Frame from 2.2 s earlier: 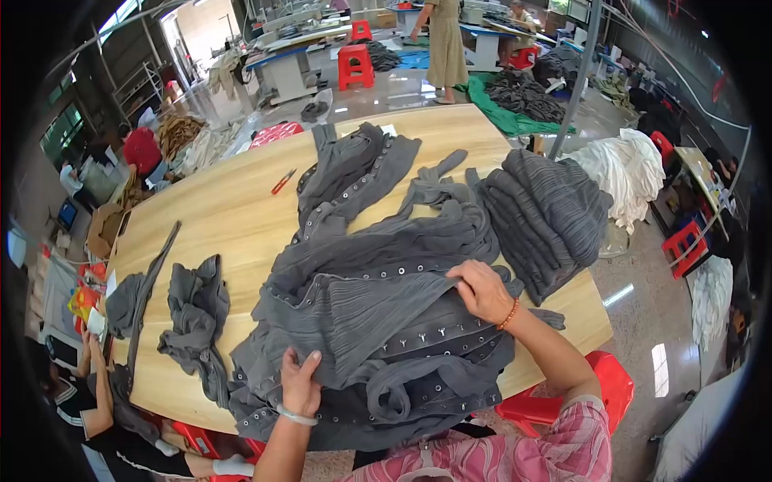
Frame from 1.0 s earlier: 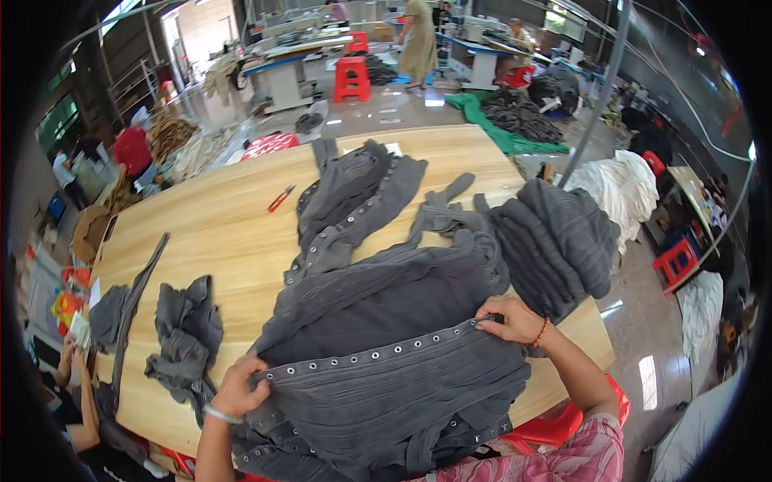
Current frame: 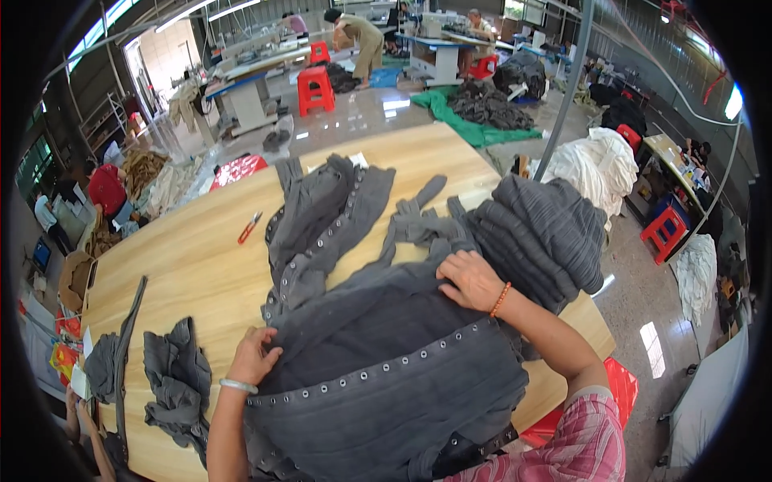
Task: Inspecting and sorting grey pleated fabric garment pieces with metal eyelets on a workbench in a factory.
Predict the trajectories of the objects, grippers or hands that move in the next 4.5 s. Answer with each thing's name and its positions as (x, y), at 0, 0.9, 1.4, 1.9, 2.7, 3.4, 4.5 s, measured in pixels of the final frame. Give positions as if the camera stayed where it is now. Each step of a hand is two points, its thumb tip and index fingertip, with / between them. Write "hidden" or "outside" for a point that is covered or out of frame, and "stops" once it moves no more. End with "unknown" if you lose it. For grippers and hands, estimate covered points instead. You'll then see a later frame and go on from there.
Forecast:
left hand: (280, 352)/(274, 334) (297, 335)/(295, 329) (298, 347)/(285, 324) (334, 335)/(332, 301) (279, 376)/(282, 366) (264, 353)/(254, 343) (270, 353)/(256, 333)
right hand: (445, 289)/(446, 279) (434, 298)/(429, 286) (442, 282)/(443, 276) (452, 280)/(453, 277) (469, 317)/(462, 303) (405, 251)/(391, 237) (410, 256)/(413, 249)

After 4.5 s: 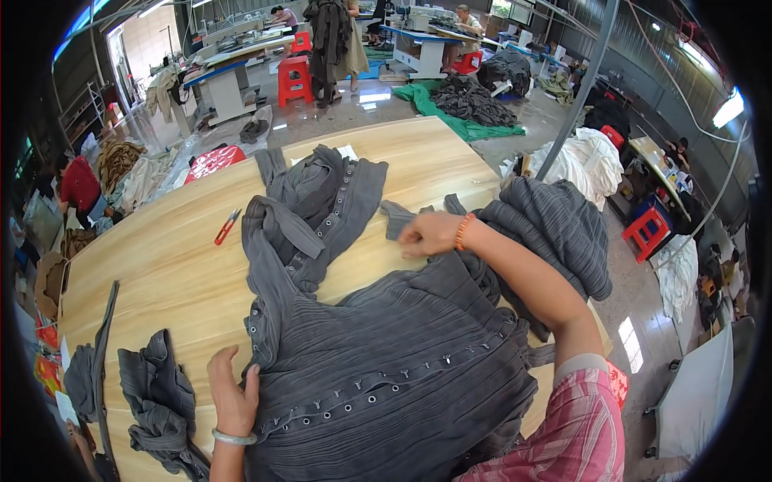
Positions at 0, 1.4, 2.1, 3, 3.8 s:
grey pleated top with metal eyelets and hooks: (384, 383) (379, 359) (365, 363) (376, 362) (379, 365)
left hand: (257, 370)/(239, 349) outside/(353, 476) (277, 447)/(258, 437) (233, 397)/(222, 383) (251, 419)/(242, 408)
right hand: (406, 256)/(408, 248) (486, 325)/(490, 324) (512, 303)/(515, 307) (515, 304)/(514, 293) (507, 312)/(508, 304)

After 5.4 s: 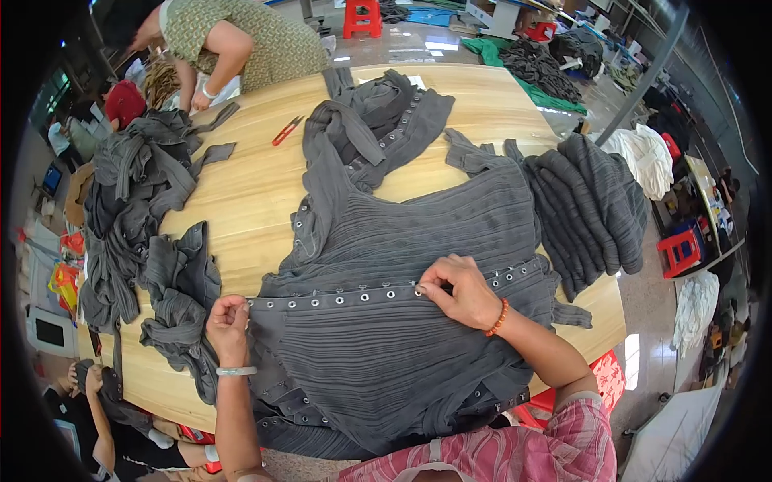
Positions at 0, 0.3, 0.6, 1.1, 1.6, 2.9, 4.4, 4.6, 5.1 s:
grey pleated top with metal eyelets and hooks: (396, 295) (383, 293) (397, 299) (375, 305) stops
left hand: (247, 305)/(243, 300) (250, 307)/(245, 299) (284, 332)/(271, 318) (325, 442)/(318, 433) (383, 439)/(379, 431) (415, 394)/(414, 386) (412, 401)/(402, 385) (415, 415)/(412, 395) (413, 399)/(412, 397)
right hand: (419, 293)/(427, 292) (421, 288)/(424, 288) (436, 293)/(430, 267) (437, 66)/(438, 39) (416, 295)/(403, 264) (448, 296)/(440, 286) (441, 291)/(432, 284) stops

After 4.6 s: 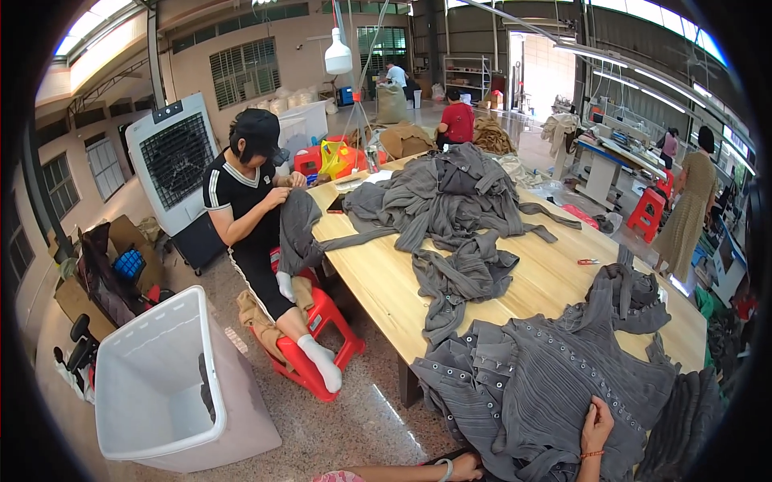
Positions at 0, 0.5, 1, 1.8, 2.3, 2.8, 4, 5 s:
grey pleated top with metal eyelets and hooks: (574, 368) (574, 368) (574, 368) (574, 368) (578, 395) (574, 396) (584, 394) (585, 399)
left hand: (478, 478)/(488, 468) (484, 471)/(481, 472) outside/(490, 478) (518, 455)/(525, 436) (494, 347)/(499, 353) (506, 355)/(502, 360) (510, 355)/(516, 353) (508, 357)/(507, 363)
right hand: (595, 406)/(595, 399) (596, 407)/(596, 399) (595, 410)/(595, 402) (590, 431)/(592, 424) (514, 363)/(519, 357) (514, 370)/(517, 366) (526, 355)/(526, 356) (522, 355)/(522, 358)

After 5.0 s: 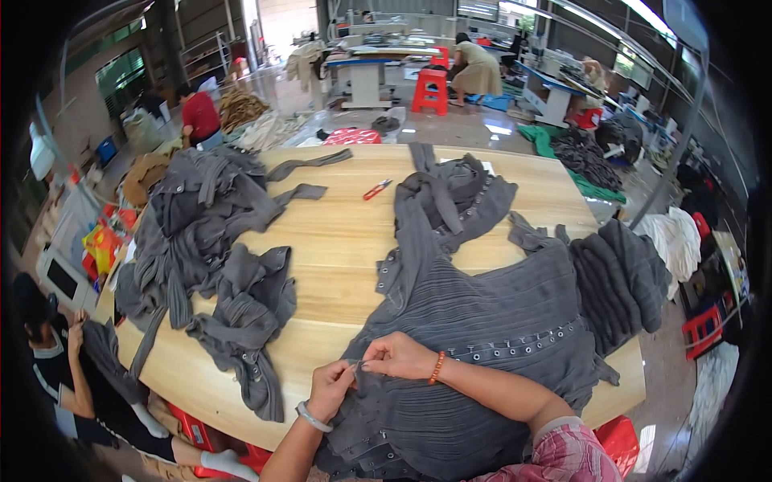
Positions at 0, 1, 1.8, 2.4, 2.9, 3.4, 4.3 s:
left hand: (355, 369)/(359, 375) (348, 358)/(340, 347) (369, 366)/(372, 362) (366, 358)/(366, 355) (390, 360)/(390, 359) (389, 358)/(391, 356) (408, 357)/(403, 351)
right hand: (365, 366)/(368, 364) (384, 380)/(385, 375) (382, 369)/(385, 364) (392, 376)/(396, 368) (399, 366)/(405, 360) (397, 364)/(405, 362) (420, 368)/(426, 362)

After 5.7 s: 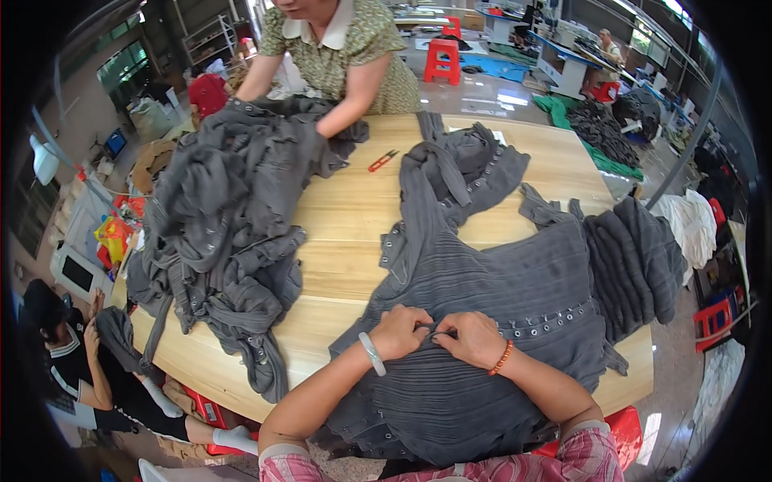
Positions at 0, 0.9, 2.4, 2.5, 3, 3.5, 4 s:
left hand: (425, 330)/(426, 322) (431, 327)/(430, 325) (438, 328)/(437, 325) (438, 331)/(436, 327) (457, 326)/(449, 314) (458, 327)/(456, 324) (458, 326)/(456, 320)
right hand: (437, 339)/(442, 333) (440, 334)/(446, 331) (447, 337)/(457, 334) (447, 339)/(456, 336) (473, 342)/(478, 335) (468, 339)/(471, 332) (467, 333)/(473, 330)

